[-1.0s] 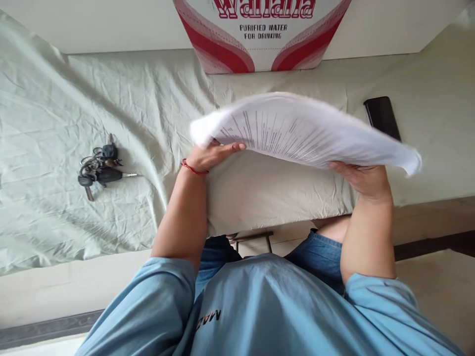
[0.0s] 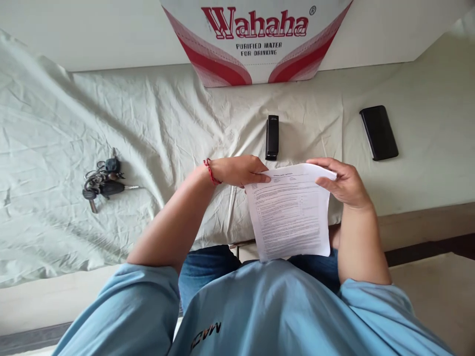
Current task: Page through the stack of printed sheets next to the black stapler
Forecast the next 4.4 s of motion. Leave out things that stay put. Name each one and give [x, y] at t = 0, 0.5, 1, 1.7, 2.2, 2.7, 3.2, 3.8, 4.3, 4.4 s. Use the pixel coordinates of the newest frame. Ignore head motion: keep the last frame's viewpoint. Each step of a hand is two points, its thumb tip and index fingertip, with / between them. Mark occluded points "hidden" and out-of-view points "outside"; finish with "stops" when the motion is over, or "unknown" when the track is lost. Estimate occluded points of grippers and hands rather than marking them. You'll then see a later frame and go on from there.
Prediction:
stack of white printed sheets: [290, 210] [288, 205] [294, 201] [293, 203] [290, 194] [285, 180] [290, 171] [292, 171] [287, 175] [287, 175]
left hand: [273, 189]/[256, 189] [258, 158]/[257, 163] [249, 150]/[262, 143] [258, 153]/[276, 152] [238, 135]/[254, 156] [258, 144]/[255, 149] [238, 131]/[251, 138] [245, 136]/[252, 141] stops
right hand: [308, 182]/[305, 165] [300, 160]/[302, 167] [308, 158]/[308, 160] [308, 157]/[310, 161] [315, 158]/[317, 159] [314, 154]/[319, 147] [332, 143]/[335, 152] [339, 140]/[343, 147] [326, 143]/[332, 146] [324, 143]/[332, 146]

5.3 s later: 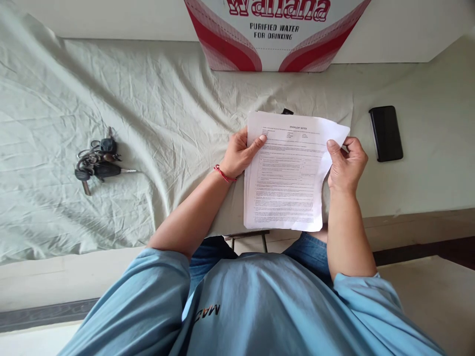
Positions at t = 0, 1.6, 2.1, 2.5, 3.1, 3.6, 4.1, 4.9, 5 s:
stack of white printed sheets: [288, 171] [296, 143] [295, 116] [288, 195] [282, 201] [283, 200] [285, 199] [287, 201] [287, 204]
left hand: [266, 136]/[268, 137] [243, 143]/[238, 134] [239, 128]/[230, 145] [260, 173]/[248, 179] [257, 151]/[256, 154] [260, 153]/[258, 151] [256, 150]/[254, 151] [252, 154]/[252, 162] [251, 156]/[251, 163]
right hand: [328, 140]/[333, 145] [322, 164]/[320, 157] [327, 170]/[324, 158] [326, 175]/[318, 151] [300, 155]/[300, 159] [304, 154]/[307, 158] [307, 153]/[309, 156] stops

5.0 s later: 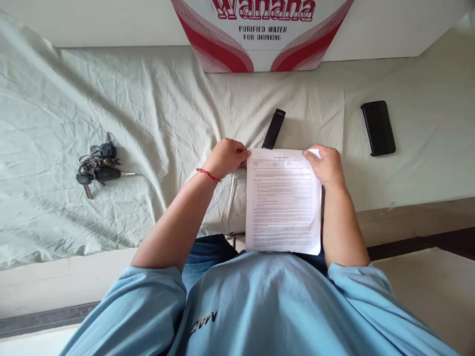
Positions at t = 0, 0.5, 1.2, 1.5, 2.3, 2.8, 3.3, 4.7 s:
stack of white printed sheets: [284, 201] [285, 193] [290, 190] stops
left hand: [246, 156]/[247, 162] [253, 152]/[252, 153] [258, 150]/[256, 148] [258, 150]/[258, 147] [255, 145]/[255, 150] [254, 148]/[256, 149] [253, 143]/[254, 151] [255, 144]/[253, 152]
right hand: [303, 152]/[304, 156] [309, 148]/[310, 151] [311, 142]/[313, 148] [310, 142]/[313, 148] [311, 142]/[313, 147] [310, 145]/[311, 148] [311, 144]/[312, 146] [315, 144]/[323, 151]

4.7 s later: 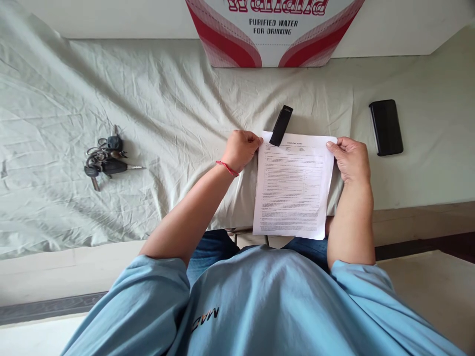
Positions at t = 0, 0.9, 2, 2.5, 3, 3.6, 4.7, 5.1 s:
stack of white printed sheets: [294, 185] [293, 184] [298, 189] [299, 191] [299, 196] [298, 175] [294, 167] [293, 164]
black stapler: [281, 126] [281, 126] [282, 125] [282, 127] [282, 124] [285, 109] stops
left hand: [260, 141]/[259, 149] [264, 141]/[260, 146] [276, 141]/[271, 146] [278, 139]/[265, 147] [276, 134]/[257, 149] [272, 158]/[256, 171] [258, 147]/[266, 153] [253, 142]/[263, 146]
right hand: [322, 142]/[329, 149] [322, 141]/[329, 150] [326, 147]/[332, 153] [327, 148]/[332, 154] [325, 159]/[327, 159] [336, 143]/[338, 139] [332, 136]/[337, 141] [341, 130]/[345, 139]

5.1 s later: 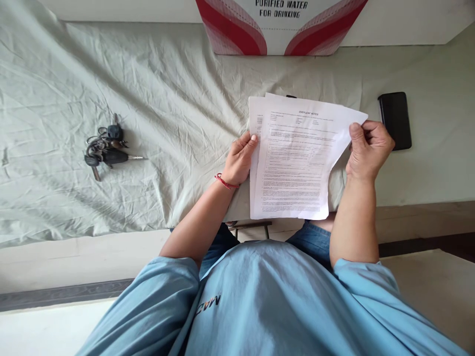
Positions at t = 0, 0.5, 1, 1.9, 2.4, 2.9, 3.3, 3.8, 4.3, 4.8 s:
stack of white printed sheets: [298, 157] [294, 160] [293, 161] [280, 88] [323, 157] [317, 116] [303, 175] [301, 189] [300, 189] [304, 187]
black stapler: [291, 96] [291, 96] [291, 96] [291, 96] [291, 96] [291, 96] [291, 96] [291, 96] [291, 96] [287, 118]
left hand: [257, 134]/[267, 138] [251, 131]/[255, 148] [256, 134]/[265, 141] [229, 122]/[236, 121] [262, 153]/[257, 147] [255, 140]/[250, 153] [270, 164]/[248, 174] [263, 155]/[259, 154] [263, 139]/[265, 135] [270, 137]/[280, 128]
right hand: [349, 122]/[352, 133] [345, 123]/[345, 133] [343, 122]/[344, 132] [331, 150]/[339, 133] [348, 158]/[358, 146] [338, 159]/[348, 139] [359, 154]/[366, 138] [316, 157]/[324, 166] unknown

